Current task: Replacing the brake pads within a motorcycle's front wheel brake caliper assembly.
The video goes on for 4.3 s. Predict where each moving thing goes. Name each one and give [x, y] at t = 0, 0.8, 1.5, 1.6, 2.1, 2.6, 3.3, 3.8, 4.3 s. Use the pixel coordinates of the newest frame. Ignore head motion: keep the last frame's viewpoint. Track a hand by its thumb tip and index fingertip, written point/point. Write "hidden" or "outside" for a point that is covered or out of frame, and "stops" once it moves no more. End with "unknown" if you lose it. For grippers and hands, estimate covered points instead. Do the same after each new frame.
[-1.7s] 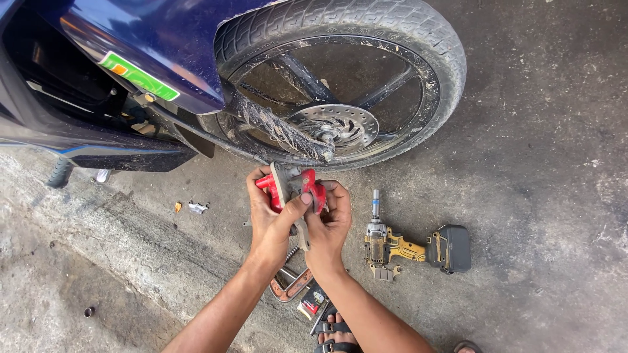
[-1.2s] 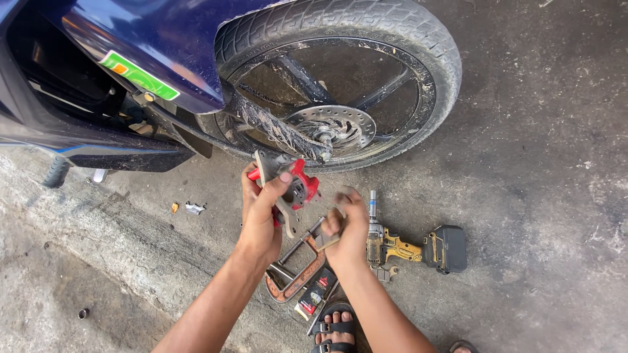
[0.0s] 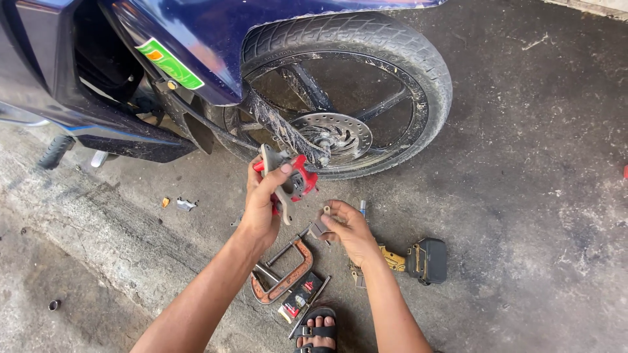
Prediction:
brake pad with brass backing: [321, 226] [309, 209] [296, 210] [295, 210] [289, 190] [287, 188] [287, 188] [283, 194] [280, 193]
left hand: [290, 165]/[277, 157] [269, 162]/[272, 156] [267, 167]/[271, 156] [267, 168]/[272, 157] [270, 167]/[272, 158] [270, 168]/[272, 159] [274, 167]/[275, 157] [275, 168]/[277, 158] [268, 168]/[273, 154]
right hand: [322, 217]/[321, 206] [320, 222]/[315, 217] [308, 218]/[303, 211] [307, 219]/[303, 211] [304, 207]/[302, 200] [299, 202]/[304, 196] [297, 200]/[303, 192] [290, 212]/[290, 188] [284, 208]/[285, 183]

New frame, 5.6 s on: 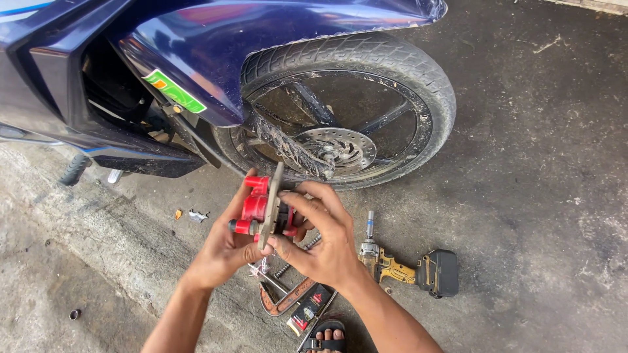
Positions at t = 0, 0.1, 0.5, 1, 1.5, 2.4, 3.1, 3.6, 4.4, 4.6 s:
red brake caliper with metal bracket: [263, 209] [260, 208] [261, 219] [264, 223] [253, 224] [257, 224] [264, 222] [272, 223] [268, 223] [265, 223]
left hand: [279, 251]/[255, 171] [265, 249]/[248, 190] [258, 258]/[245, 211] [262, 256]/[248, 210] [244, 257]/[247, 212] [247, 255]/[250, 210] [256, 254]/[255, 209] [261, 254]/[257, 207] [261, 253]/[256, 210] [257, 251]/[251, 213]
right hand: [272, 238]/[285, 194] [269, 238]/[279, 197] [261, 250]/[275, 213] [267, 252]/[286, 216] [253, 273]/[271, 223] [263, 255]/[265, 240] [263, 258]/[274, 237] [274, 254]/[286, 231] [276, 270]/[286, 244] [338, 236]/[337, 220]

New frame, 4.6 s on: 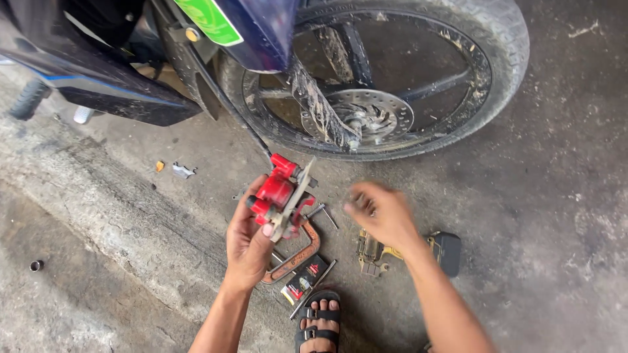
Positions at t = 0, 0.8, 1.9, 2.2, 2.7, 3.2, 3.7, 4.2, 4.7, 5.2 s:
red brake caliper with metal bracket: [282, 195] [284, 196] [295, 186] [296, 184] [296, 185] [292, 184] [295, 189] [281, 186] [279, 184] [276, 186]
brake pad with brass backing: [373, 269] [364, 266] [345, 193] [345, 200] [330, 202] [308, 212] [313, 210] [290, 215] [292, 207] [281, 217]
left hand: [274, 227]/[262, 181] [275, 229]/[263, 182] [291, 214]/[269, 173] [291, 214]/[269, 172] [290, 215]/[270, 172] [288, 213]/[267, 172] [289, 218]/[267, 174] [265, 210]/[265, 176] [259, 209]/[258, 178] [252, 210]/[258, 179]
right hand: [348, 212]/[347, 195] [372, 286]/[354, 265] [342, 207]/[352, 173] [345, 206]/[353, 183] [322, 199]/[336, 169] [314, 227]/[319, 193] [294, 228]/[316, 180] [284, 234]/[302, 193] [299, 216]/[302, 192] [299, 208]/[299, 193]

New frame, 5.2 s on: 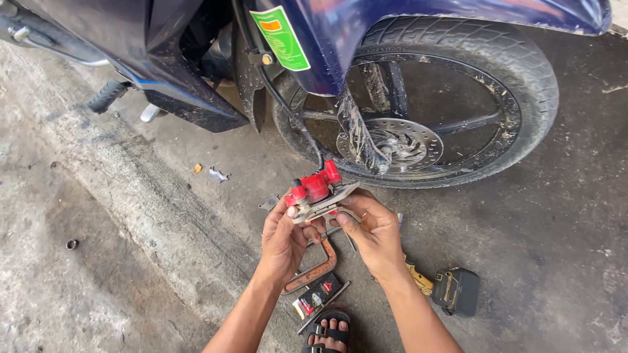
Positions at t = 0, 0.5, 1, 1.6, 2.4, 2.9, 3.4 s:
left hand: [293, 212]/[301, 186] [288, 216]/[303, 190] [292, 218]/[302, 186] [303, 219]/[304, 186] [303, 220]/[301, 189] [308, 226]/[301, 189] [312, 225]/[305, 197]
right hand: [338, 215]/[339, 202] [339, 215]/[337, 205] [342, 210]/[343, 200] [333, 222]/[343, 195] [331, 222]/[337, 203] [331, 224]/[340, 216] [338, 221]/[344, 214]

